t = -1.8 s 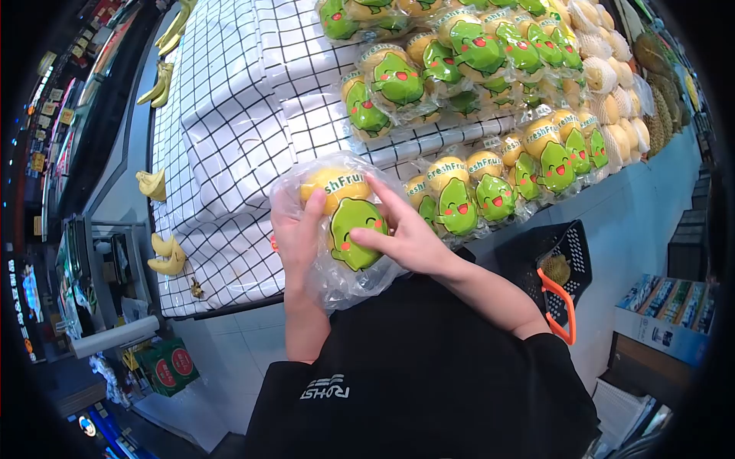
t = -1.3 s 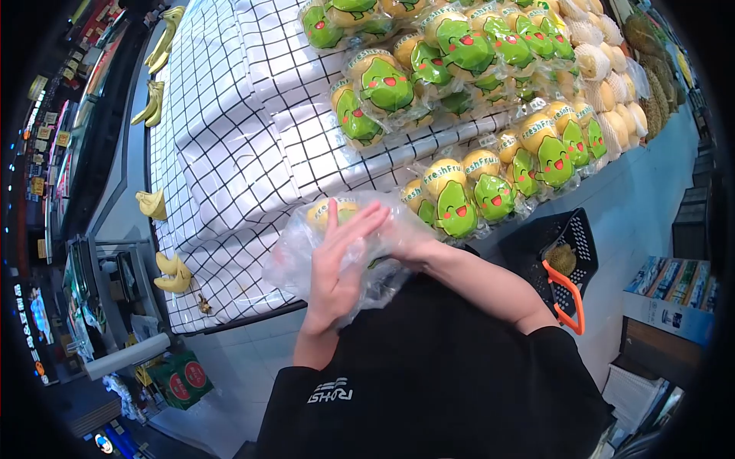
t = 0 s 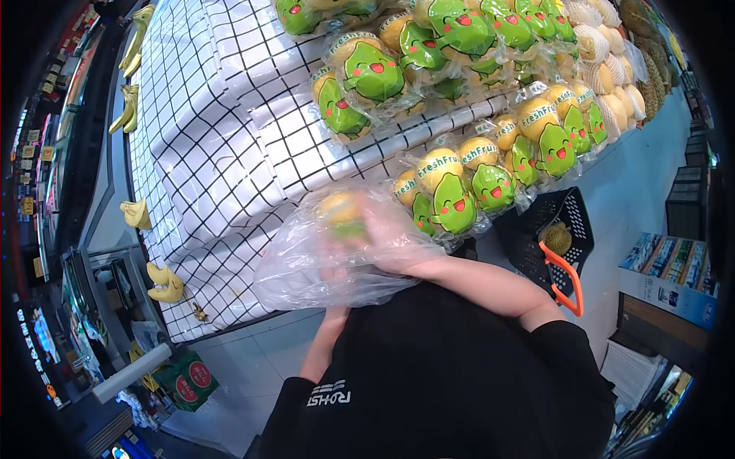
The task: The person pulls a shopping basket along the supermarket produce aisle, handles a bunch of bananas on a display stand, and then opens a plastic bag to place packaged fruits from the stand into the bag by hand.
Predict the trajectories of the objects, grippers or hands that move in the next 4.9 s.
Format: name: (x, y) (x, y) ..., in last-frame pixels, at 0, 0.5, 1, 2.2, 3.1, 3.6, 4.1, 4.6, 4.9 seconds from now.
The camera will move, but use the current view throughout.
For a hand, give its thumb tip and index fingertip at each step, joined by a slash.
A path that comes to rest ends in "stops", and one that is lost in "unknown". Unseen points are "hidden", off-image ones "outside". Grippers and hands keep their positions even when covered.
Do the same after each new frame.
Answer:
clear plastic bag: (333, 250) (338, 246) (353, 246) (346, 293) (346, 263) (328, 260) (357, 265) (338, 253) (340, 240)
yellow fruit pack with green cartoon: (367, 67) (367, 67) (361, 61) (316, 222) (508, 209) (387, 262) (362, 271) (343, 260) (362, 236)
left hand: (325, 263)/(332, 240) (295, 254)/(293, 225) (267, 198)/(274, 174) (282, 229)/(270, 164) (308, 318)/(275, 290) (297, 284)/(291, 252) (309, 312)/(325, 281) (263, 304)/(251, 267) (261, 249)/(262, 221)
right hand: (344, 239)/(348, 197) (367, 281)/(354, 257) (385, 92)/(362, 54) (333, 267)/(318, 193) (515, 247)/(495, 161) (372, 251)/(365, 214) (338, 259)/(342, 222) (344, 263)/(335, 235) (360, 175)/(360, 155)

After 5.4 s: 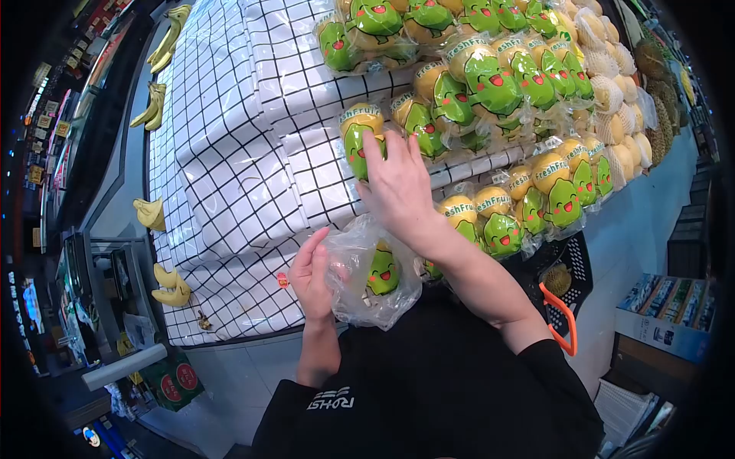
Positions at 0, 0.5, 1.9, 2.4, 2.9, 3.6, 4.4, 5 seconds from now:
clear plastic bag: (370, 273) (369, 271) (339, 275) (365, 295) (364, 275) (377, 259) (373, 277) (373, 277)
yellow fruit pack with green cartoon: (363, 140) (360, 146) (373, 302) (358, 265) (355, 254) (355, 245) hidden hidden
left hand: (320, 246)/(324, 228) (313, 250)/(313, 230) (282, 289)/(279, 259) (357, 343)/(364, 348) (265, 291)/(246, 262) (339, 249)/(334, 231) (310, 122)/(293, 96) (360, 43)/(354, 50)
right hand: (361, 186)/(370, 131) (353, 182)/(382, 124) (386, 324)/(380, 270) (346, 280)/(343, 247) (369, 270)/(368, 232) (372, 267)/(367, 235) (399, 80)/(411, 67) (402, 37)/(383, 42)

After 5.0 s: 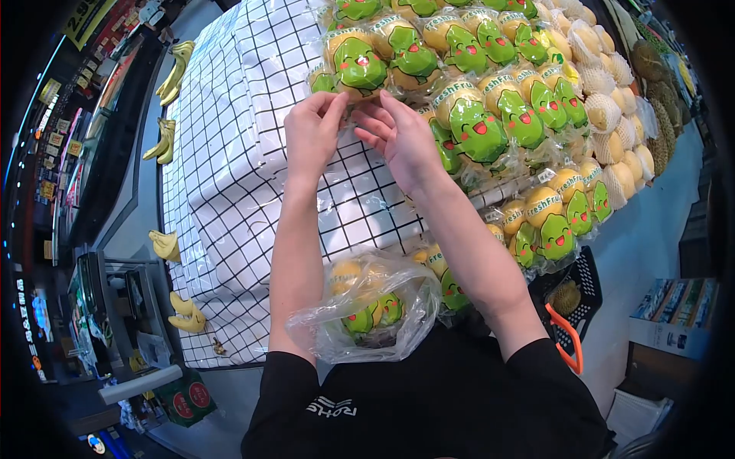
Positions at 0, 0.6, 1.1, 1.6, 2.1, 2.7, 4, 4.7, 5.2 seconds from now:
clear plastic bag: (370, 308) (370, 308) (370, 308) (370, 308) (370, 308) (366, 312) (352, 308) (335, 338) (351, 314)
yellow fruit pack with green cartoon: (357, 63) (335, 169) (336, 283) (363, 315) (405, 295) (386, 336) (347, 298) (348, 310) (349, 296)
left hand: (347, 99)/(343, 103) (312, 215)/(301, 180) (352, 311)/(309, 230) (358, 325)/(325, 251) (347, 354)/(306, 280) (321, 354)/(326, 330) (296, 328)/(293, 306) (297, 375)/(294, 362) (336, 325)/(325, 297)
right hand: (384, 92)/(369, 96) (356, 205)/(350, 164) (373, 322)/(347, 255) (374, 320)/(361, 261) (414, 305)/(403, 255) (388, 317)/(375, 306) (336, 339)/(332, 313) (350, 352)/(332, 332) (363, 351)/(337, 335)

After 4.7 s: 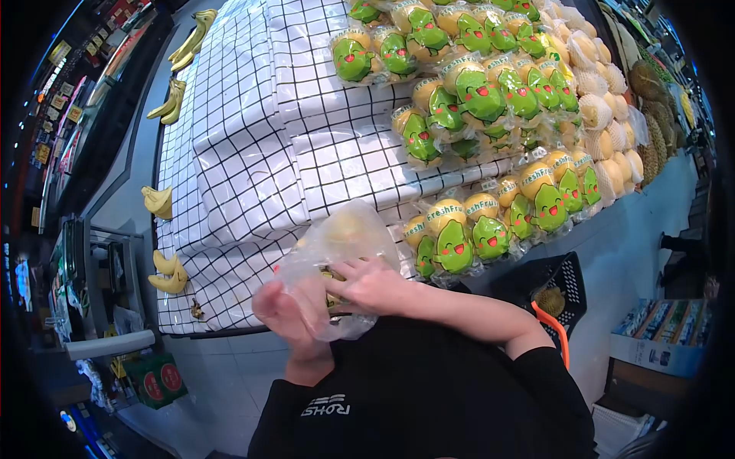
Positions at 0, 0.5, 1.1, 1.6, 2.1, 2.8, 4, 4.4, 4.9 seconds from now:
clear plastic bag: (335, 264) (352, 252) (335, 267) (346, 256) (343, 260) (344, 264) (344, 264) (337, 273) (349, 268)
yellow fruit pack with green cartoon: (351, 56) (351, 56) (351, 56) (351, 56) (351, 56) (351, 56) (378, 150) (404, 264) (357, 286)
left hand: (290, 296)/(289, 278) (334, 261)/(325, 234) (279, 273)/(275, 255) (312, 249)/(294, 229) (283, 254)/(290, 238) (341, 60)/(324, 61) (265, 213)/(276, 170) (294, 272)/(279, 261) (285, 272)/(300, 264)
right hand: (340, 307)/(324, 283) (354, 310)/(329, 287) (350, 312)/(322, 284) (346, 287)/(324, 269) (343, 301)/(329, 277) (375, 76)/(369, 80) (394, 151)/(377, 141) (425, 273)/(399, 242) (369, 277)/(356, 265)

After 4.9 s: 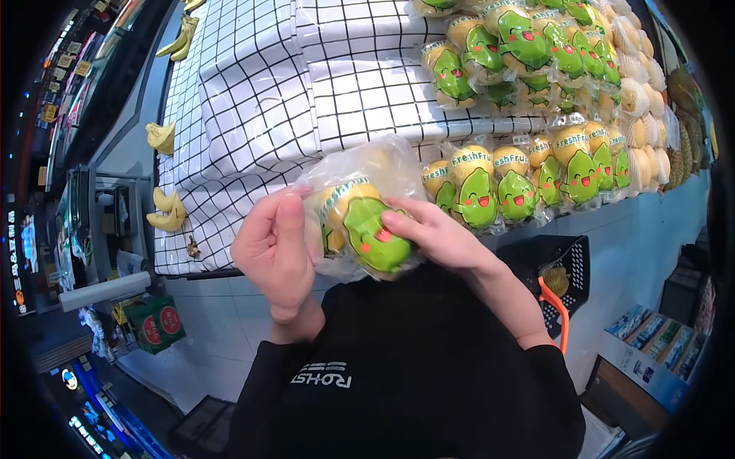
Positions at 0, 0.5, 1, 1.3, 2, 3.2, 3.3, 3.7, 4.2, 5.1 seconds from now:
clear plastic bag: (362, 201) (367, 185) (363, 190) (357, 197) (367, 178) (358, 194) (356, 202) (359, 197) (363, 192) (367, 191)
yellow fruit pack with green cartoon: (367, 227) (368, 197) hidden hidden hidden hidden hidden hidden hidden hidden
left hand: (283, 198)/(302, 191) (333, 174)/(342, 166) (377, 153)/(382, 144) (366, 172)/(362, 150) (393, 205)/(395, 171) (335, 217)/(330, 197) (342, 228)/(341, 210) (349, 216)/(343, 192) (384, 234)/(369, 204) (368, 226)/(365, 219)
right hand: (383, 217)/(369, 204) (356, 204)/(388, 154) (407, 188)/(422, 160) (394, 201)/(407, 203) (392, 141)/(380, 170) (374, 196)/(364, 167) (374, 211)/(361, 185) (379, 197)/(370, 171) (385, 197)/(378, 177) (351, 178)/(359, 162)

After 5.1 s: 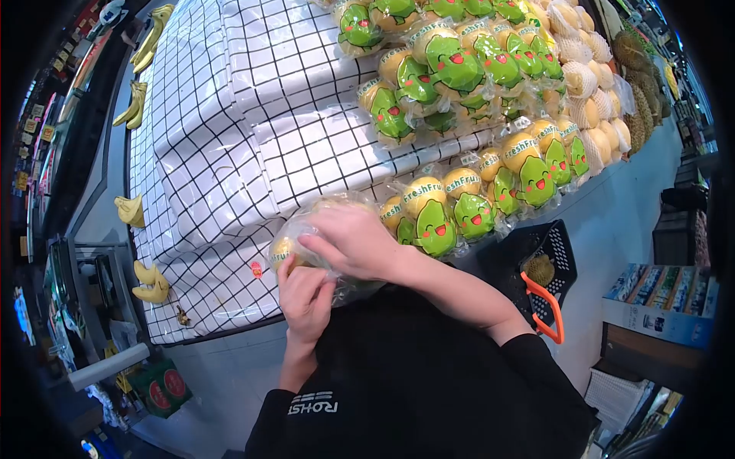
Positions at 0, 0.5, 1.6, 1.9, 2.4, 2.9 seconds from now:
clear plastic bag: (327, 247) (319, 249) (313, 256) (325, 244) (319, 252) (318, 250)
left hand: (335, 278)/(330, 273) (338, 288)/(319, 270) (315, 289)/(296, 274) (321, 283)/(308, 264) (318, 293)/(276, 261) (307, 275)/(290, 252)
right hand: (308, 242)/(313, 225) (333, 279)/(313, 261) (304, 283)/(291, 267) (309, 275)/(294, 250) (360, 257)/(344, 193) (344, 256)/(333, 200)

